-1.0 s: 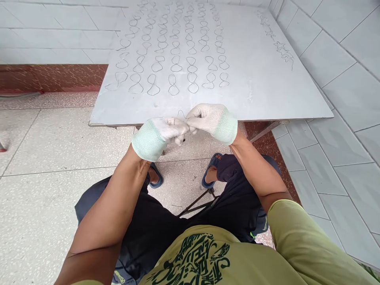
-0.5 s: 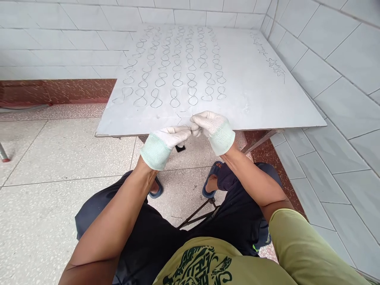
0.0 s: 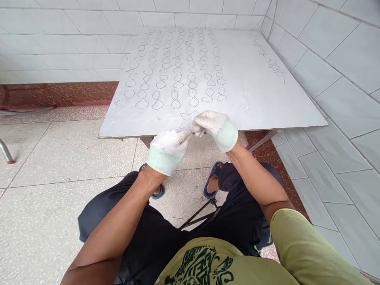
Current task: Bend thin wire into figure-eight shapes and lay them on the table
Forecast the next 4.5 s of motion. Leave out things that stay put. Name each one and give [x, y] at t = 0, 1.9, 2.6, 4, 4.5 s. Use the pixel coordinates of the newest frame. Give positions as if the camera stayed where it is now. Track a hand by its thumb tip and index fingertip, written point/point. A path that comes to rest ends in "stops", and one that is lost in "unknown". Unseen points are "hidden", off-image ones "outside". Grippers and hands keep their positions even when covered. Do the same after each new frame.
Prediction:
thin wire bent into a star: [188, 122] [194, 127] [187, 125] [180, 129] [179, 131]
left hand: [190, 136]/[195, 142] [201, 141]/[195, 148] [193, 134]/[191, 142] [175, 117]/[176, 125] [182, 129]/[180, 132]
right hand: [190, 119]/[193, 126] [185, 129]/[192, 133] [185, 124]/[192, 130] [180, 131]/[183, 137] [181, 134]/[188, 143]

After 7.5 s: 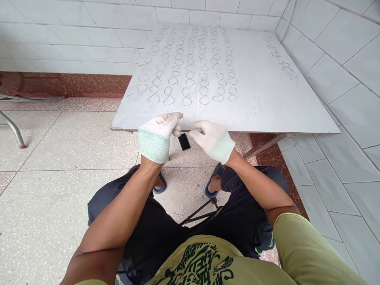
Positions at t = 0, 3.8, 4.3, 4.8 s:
left hand: [179, 114]/[180, 123] [177, 114]/[181, 114] stops

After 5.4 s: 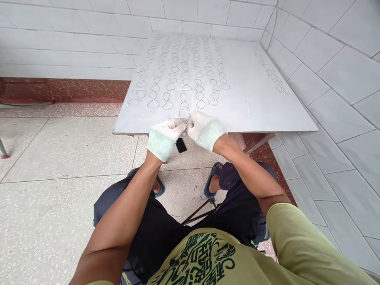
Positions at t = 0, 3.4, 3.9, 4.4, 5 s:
thin figure-eight wire: [185, 116] [188, 138] [186, 147] [185, 136] [186, 139]
left hand: [188, 123]/[189, 130] [189, 132]/[182, 140] [185, 148]/[181, 148] [181, 126]/[182, 137] [185, 131]/[182, 136]
right hand: [188, 123]/[187, 128] [187, 132]/[182, 139] unknown

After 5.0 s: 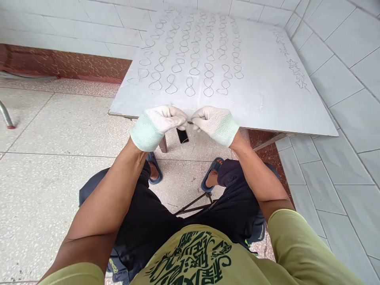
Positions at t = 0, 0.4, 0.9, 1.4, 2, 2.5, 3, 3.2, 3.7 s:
thin figure-eight wire: [188, 129] [189, 120] [190, 126] [189, 127] [191, 118] [187, 125] [186, 126] stops
left hand: [187, 120]/[183, 125] [185, 120]/[185, 123] [188, 121]/[192, 125] [186, 121]/[187, 133] [181, 111]/[180, 97] [187, 129]/[182, 135] [192, 132]/[182, 138] [193, 135]/[180, 140] [188, 127]/[181, 133]
right hand: [192, 120]/[189, 125] [196, 110]/[191, 119] [193, 113]/[187, 118] [194, 113]/[188, 121] [196, 109]/[191, 116] [187, 117]/[187, 128] [187, 123]/[187, 129] [186, 126]/[185, 128] [185, 119]/[181, 128]

